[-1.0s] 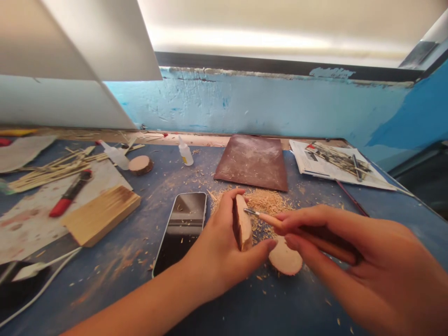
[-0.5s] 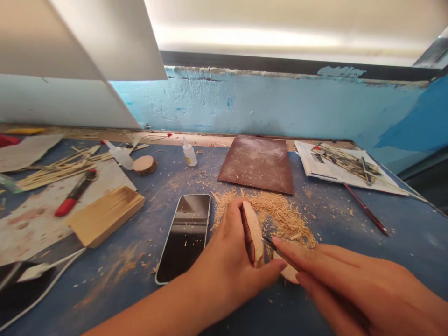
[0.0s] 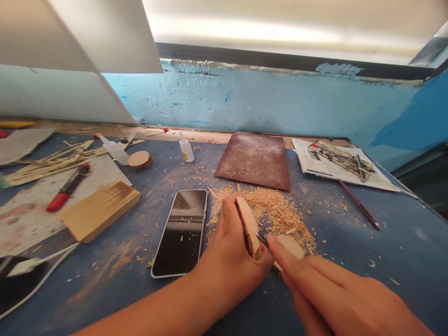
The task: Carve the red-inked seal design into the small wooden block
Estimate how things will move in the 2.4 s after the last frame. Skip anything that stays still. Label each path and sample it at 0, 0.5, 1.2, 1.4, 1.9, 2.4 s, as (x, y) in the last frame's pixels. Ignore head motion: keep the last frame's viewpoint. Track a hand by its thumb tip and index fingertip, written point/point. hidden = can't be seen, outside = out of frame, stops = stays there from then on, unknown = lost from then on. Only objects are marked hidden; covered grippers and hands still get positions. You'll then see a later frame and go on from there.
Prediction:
wood-handled carving knife: (283, 265) (299, 251) (296, 272) (303, 273) (287, 261) (309, 211)
left hand: (265, 241)/(249, 211) (261, 249)/(249, 209) (266, 244)/(249, 209) (265, 248)/(249, 211) (260, 245)/(248, 211) (262, 240)/(273, 197)
right hand: (307, 280)/(269, 248) (291, 249)/(263, 226) (299, 268)/(266, 248) (303, 270)/(272, 242) (292, 268)/(263, 250) (311, 212)/(299, 207)

